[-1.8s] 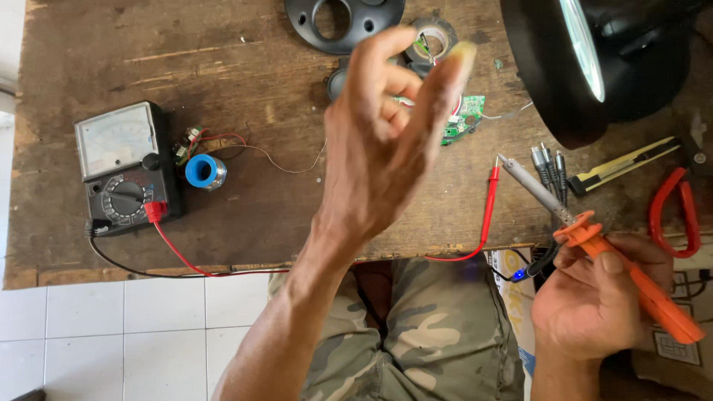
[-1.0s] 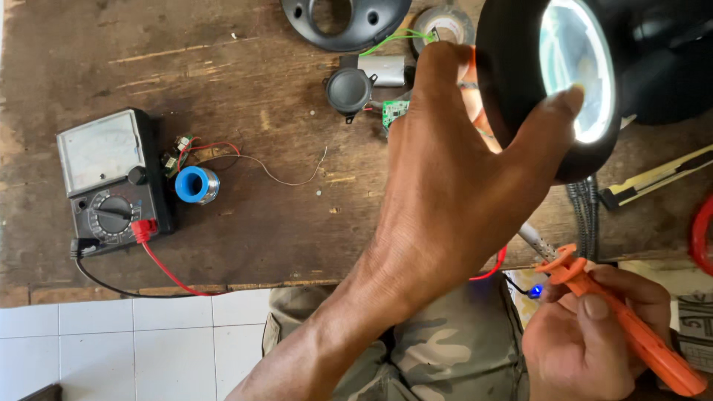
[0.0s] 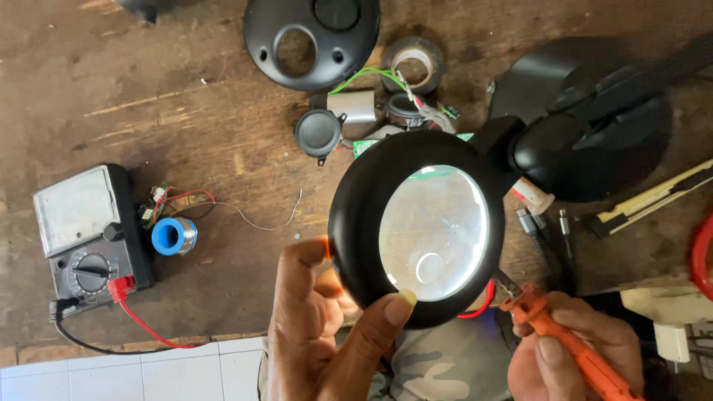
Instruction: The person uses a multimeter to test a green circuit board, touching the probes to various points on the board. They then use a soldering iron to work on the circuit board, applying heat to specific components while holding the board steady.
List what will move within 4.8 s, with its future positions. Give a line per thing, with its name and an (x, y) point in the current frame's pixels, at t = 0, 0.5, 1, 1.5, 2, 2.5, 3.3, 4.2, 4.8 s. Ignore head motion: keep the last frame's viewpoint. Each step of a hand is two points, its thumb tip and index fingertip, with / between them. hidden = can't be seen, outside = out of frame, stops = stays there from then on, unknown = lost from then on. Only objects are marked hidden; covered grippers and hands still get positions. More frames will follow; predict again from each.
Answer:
black magnifying lamp: (421, 228) (427, 236) (423, 232) (421, 206) (425, 216) (511, 135) (557, 111) stops
orange soldering iron: (551, 332) (526, 314) (523, 306) (512, 306) (510, 305) (510, 303) (535, 282) (509, 275) (505, 272)
left hand: (403, 307)/(335, 250) (421, 313)/(357, 260) (408, 306)/(365, 255) (395, 270)/(353, 217) (399, 279)/(360, 227) (503, 185)/(448, 140) (408, 192)/(374, 133) (399, 193)/(381, 146) (397, 192)/(381, 149)
right hand: (549, 340)/(562, 316) (510, 319)/(524, 298) (510, 306)/(522, 291) (497, 313)/(524, 290) (497, 313)/(521, 292) (502, 315)/(523, 292) (531, 303)/(552, 276) (509, 291)/(529, 268) (502, 286)/(524, 265)

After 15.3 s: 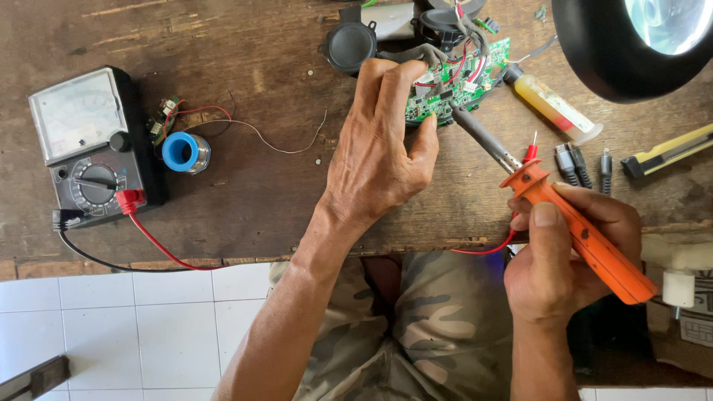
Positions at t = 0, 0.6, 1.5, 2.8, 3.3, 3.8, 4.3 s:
orange soldering iron: (549, 200) (552, 200) (557, 200) (562, 211) (580, 211) (578, 211) (570, 209)
green circuit board: (457, 85) (457, 85) (456, 86) (453, 110) stops
left hand: (427, 124)/(425, 71) (426, 124)/(424, 70) (424, 123)/(424, 63) (425, 113)/(423, 67) (432, 127)/(412, 67) (435, 147)/(402, 65) (433, 146)/(411, 69)
right hand: (549, 208)/(570, 198) (547, 207)/(568, 194) (555, 211)/(576, 197) (565, 222)/(580, 206) (583, 222)/(597, 206) (580, 226)/(596, 205) (569, 225)/(589, 202)

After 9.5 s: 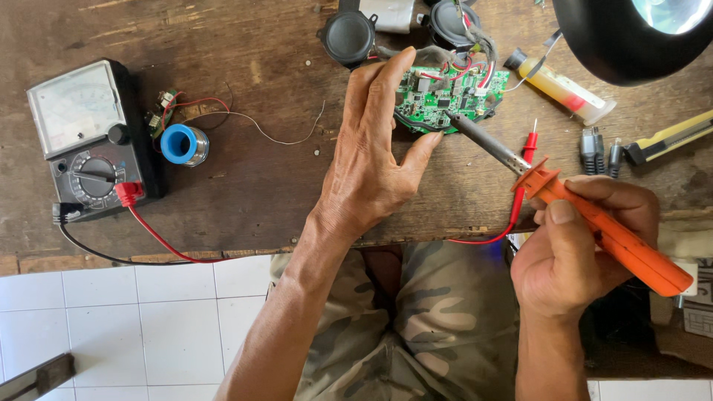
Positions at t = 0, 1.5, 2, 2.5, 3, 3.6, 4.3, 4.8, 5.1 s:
orange soldering iron: (563, 198) (561, 198) (564, 198) (562, 198) (562, 197) (562, 199) (573, 195) (604, 186) (592, 182)
right hand: (562, 211)/(583, 193) (561, 210)/(582, 192) (563, 211)/(584, 192) (563, 210)/(584, 194) (562, 211)/(584, 192) (564, 213)/(584, 194) (576, 207)/(592, 192) (610, 199)/(624, 188) (601, 189)/(610, 176)

